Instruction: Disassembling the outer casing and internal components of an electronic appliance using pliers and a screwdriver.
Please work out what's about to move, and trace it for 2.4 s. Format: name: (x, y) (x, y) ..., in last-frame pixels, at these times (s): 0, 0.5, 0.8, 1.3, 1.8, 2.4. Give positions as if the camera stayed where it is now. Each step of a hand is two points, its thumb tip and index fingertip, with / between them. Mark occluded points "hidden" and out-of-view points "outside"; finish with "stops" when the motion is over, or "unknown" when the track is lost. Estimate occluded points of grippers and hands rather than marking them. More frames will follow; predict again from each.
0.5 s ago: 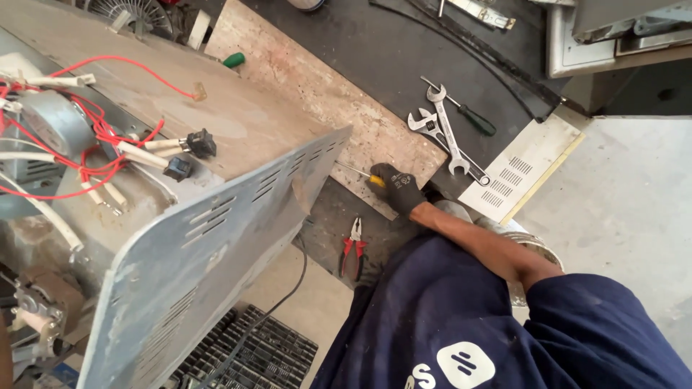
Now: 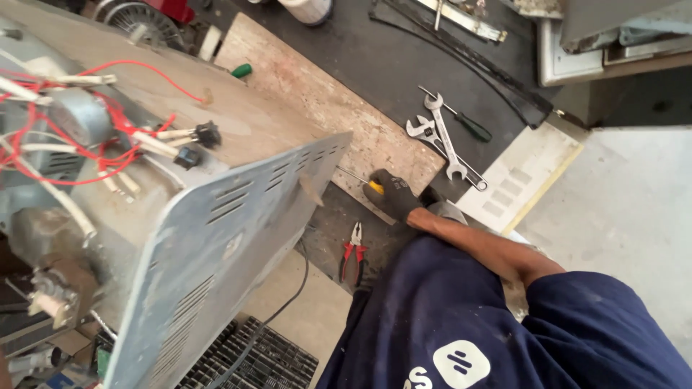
grey metal appliance with red wires: (189, 205) (191, 199) (205, 195) (227, 186) stops
right hand: (363, 189)/(372, 181) (373, 192)/(372, 184) (373, 189)/(375, 205) (372, 190)/(379, 207) (369, 185)/(373, 199) (368, 181)/(370, 197)

